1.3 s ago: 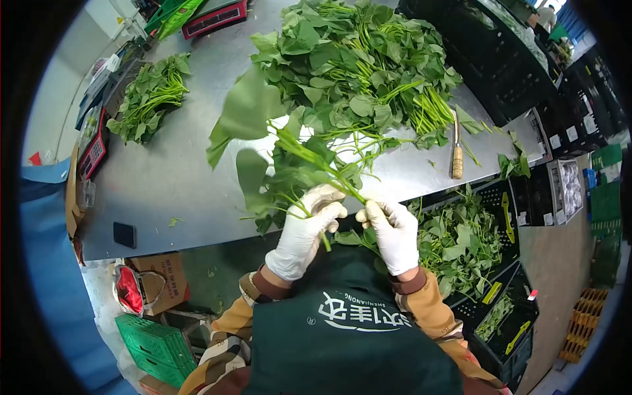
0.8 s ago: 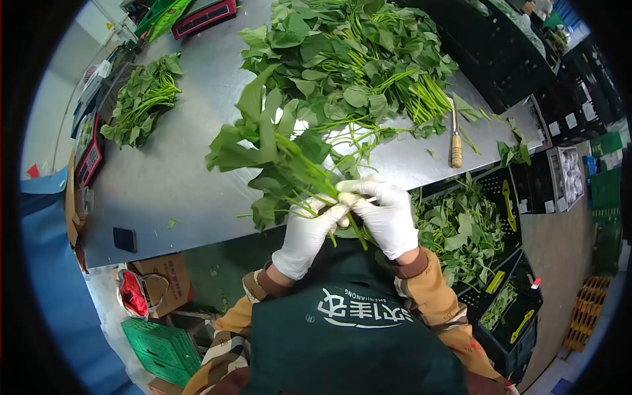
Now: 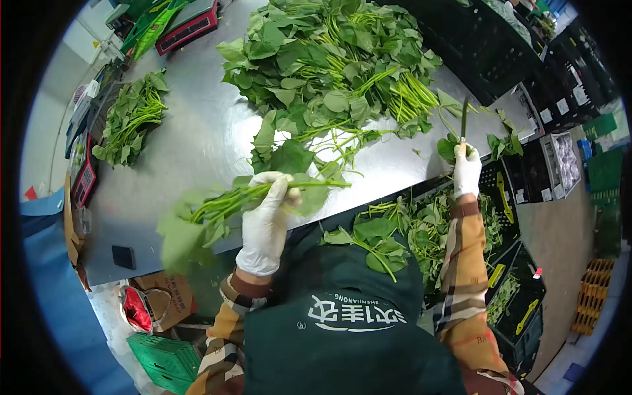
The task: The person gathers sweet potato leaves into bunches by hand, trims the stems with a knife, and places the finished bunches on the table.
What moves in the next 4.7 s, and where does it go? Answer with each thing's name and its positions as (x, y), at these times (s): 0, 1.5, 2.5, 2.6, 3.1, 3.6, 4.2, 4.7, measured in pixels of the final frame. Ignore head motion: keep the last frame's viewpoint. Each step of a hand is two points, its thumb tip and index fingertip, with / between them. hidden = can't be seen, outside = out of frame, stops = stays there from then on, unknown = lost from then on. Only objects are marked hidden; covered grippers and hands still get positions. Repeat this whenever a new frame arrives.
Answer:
bunch of sweet potato leaves: (222, 209) (177, 194) (230, 190) (224, 188) (165, 181) (181, 185) (219, 181) (148, 198)
wooden-handled knife: (463, 136) (437, 133) stops
left hand: (280, 183)/(280, 179) (253, 178)/(273, 161) (309, 195)/(314, 189) (302, 189)/(306, 186) (188, 187)/(206, 184) (219, 182)/(232, 175) (284, 187)/(276, 168) (158, 186)/(170, 190)
right hand: (458, 145)/(459, 143) (387, 76)/(380, 65) (318, 184)/(313, 177) (316, 182)/(313, 171) (339, 117)/(334, 111) (362, 128)/(356, 135) (298, 196)/(301, 181) (333, 104)/(338, 98)

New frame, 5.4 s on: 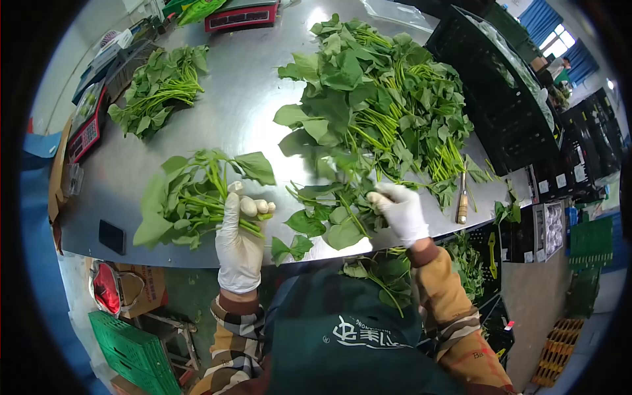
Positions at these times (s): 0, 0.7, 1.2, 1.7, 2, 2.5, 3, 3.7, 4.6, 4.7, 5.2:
bunch of sweet potato leaves: (197, 199) (263, 198) (262, 196) (205, 194) (181, 200) (204, 199) (200, 205) (269, 192) (213, 184) (215, 181) (279, 199)
left hand: (230, 197)/(240, 186) (317, 219)/(325, 206) (329, 223)/(323, 212) (248, 190)/(256, 181) (208, 195)/(219, 190) (230, 197)/(242, 188) (237, 202)/(247, 196) (331, 221)/(329, 204) (284, 205)/(284, 198) (283, 205)/(283, 201) (365, 250)/(352, 245)
right hand: (373, 198)/(373, 188) (344, 237)/(346, 229) (342, 214)/(339, 213) (366, 237)/(364, 232) (380, 156)/(382, 148) (406, 185)/(393, 177) (335, 183)/(339, 178) (345, 240)/(346, 231) (419, 191)/(393, 200) (399, 191)/(366, 196) (357, 200)/(392, 152)

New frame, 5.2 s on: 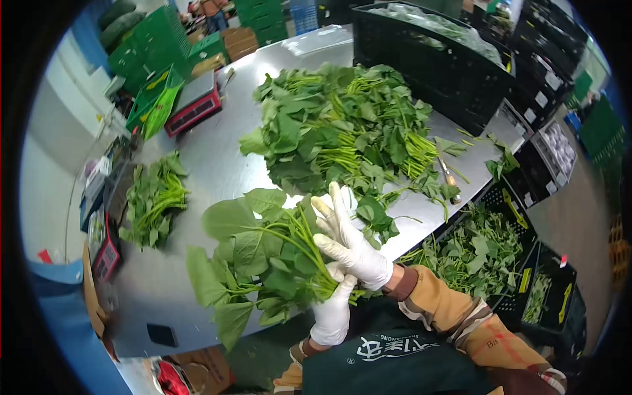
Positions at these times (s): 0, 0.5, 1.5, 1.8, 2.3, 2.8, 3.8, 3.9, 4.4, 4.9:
bunch of sweet potato leaves: (267, 262) (268, 271) (216, 296) (218, 297) (239, 292) (233, 291) (242, 292) (236, 294) (246, 289) (246, 289)
left hand: (353, 274)/(340, 275) (332, 281)/(323, 283) (255, 285)/(250, 285) (259, 286)/(254, 287) (277, 282)/(274, 275) (267, 286)/(269, 279) (268, 285)/(271, 278) (264, 288)/(267, 280) (274, 281)/(275, 277) (278, 281)/(280, 274)
right hand: (315, 241)/(338, 186) (337, 160)/(342, 149) (357, 228)/(344, 218) (345, 231)/(347, 225) (349, 222)/(354, 220) (352, 199)/(355, 189) (343, 216)/(341, 209) (342, 214)/(340, 207) (376, 211)/(373, 207) (373, 223)/(372, 211)

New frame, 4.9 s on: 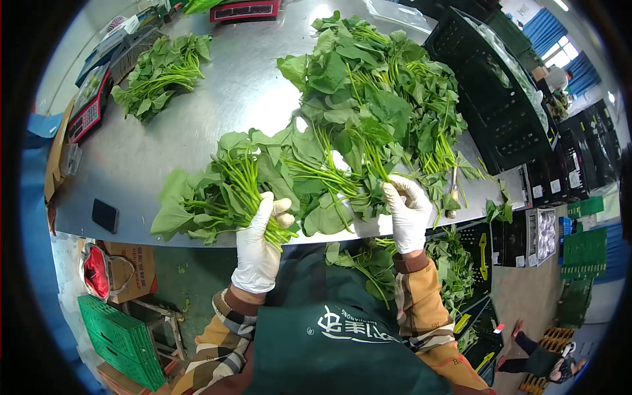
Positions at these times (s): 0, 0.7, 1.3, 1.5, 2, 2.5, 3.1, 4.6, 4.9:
bunch of sweet potato leaves: (225, 195) (212, 198) (241, 194) (223, 188) (224, 185) (223, 183) (246, 185) (230, 160) (237, 165)
left hand: (265, 200)/(270, 194) (247, 199)/(251, 195) (294, 206)/(298, 198) (281, 201)/(286, 194) (273, 202)/(273, 198) (266, 198)/(266, 188) (305, 214)/(293, 199) (247, 188)/(252, 178) (253, 188)/(262, 174)
right hand: (386, 189)/(390, 178) (357, 180)/(360, 174) (321, 221)/(320, 215) (387, 186)/(376, 177) (346, 195)/(352, 191) (371, 183)/(370, 179) (318, 229)/(320, 218) (356, 141)/(361, 149) (382, 177)/(373, 181)

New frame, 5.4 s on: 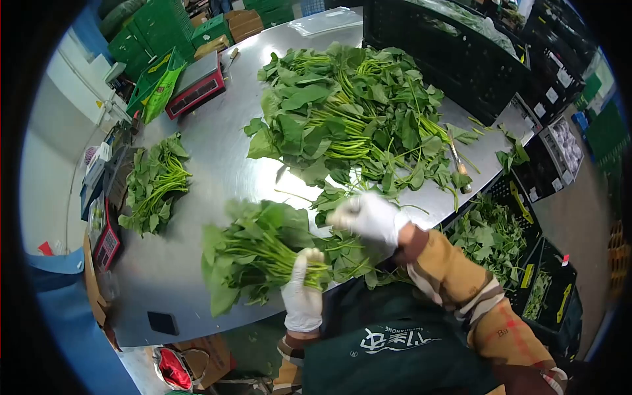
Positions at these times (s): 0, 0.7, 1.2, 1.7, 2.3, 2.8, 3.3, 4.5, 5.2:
bunch of sweet potato leaves: (259, 252) (247, 258) (248, 270) (256, 267) (272, 254) (191, 301) (240, 268) (261, 260) (215, 276)
left hand: (300, 260)/(306, 251) (284, 264)/(291, 257) (282, 267)/(292, 262) (295, 267)/(292, 254) (331, 259)/(327, 244) (245, 273)/(232, 252) (267, 268)/(272, 254) (334, 258)/(326, 246) (261, 259)/(261, 250)
right hand: (334, 221)/(337, 220) (350, 161)/(352, 158) (367, 195)/(366, 195) (400, 204)/(390, 205) (345, 262)/(348, 256) (410, 179)/(404, 178) (422, 202)/(428, 180) (349, 252)/(347, 239) (369, 180)/(366, 169)

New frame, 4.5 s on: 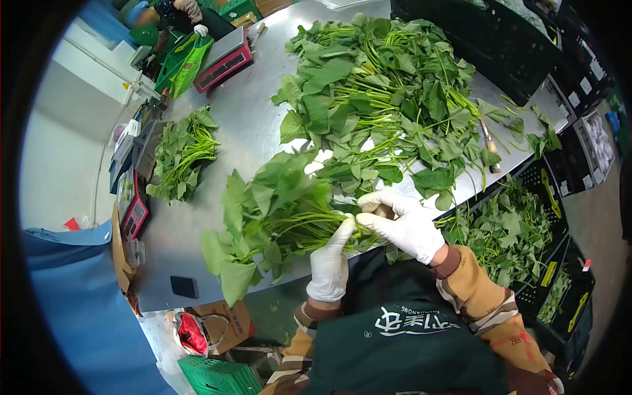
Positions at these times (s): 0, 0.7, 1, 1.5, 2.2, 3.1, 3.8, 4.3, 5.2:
bunch of sweet potato leaves: (276, 222) (229, 236) (232, 238) (272, 227) (284, 222) (252, 216) (292, 209) (265, 213) (283, 212)
left hand: (350, 224)/(343, 212) (276, 221)/(277, 212) (283, 226)/(283, 219) (328, 224)/(324, 213) (359, 238)/(350, 221) (286, 236)/(279, 225) (356, 231)/(345, 219) (293, 230)/(288, 209) (330, 224)/(333, 214)
right hand: (364, 218)/(364, 206) (392, 148)/(390, 137) (392, 138)/(390, 135) (407, 178)/(400, 174) (372, 238)/(369, 231) (397, 143)/(389, 143) (376, 238)/(374, 223) (401, 143)/(401, 135) (372, 205)/(366, 205)

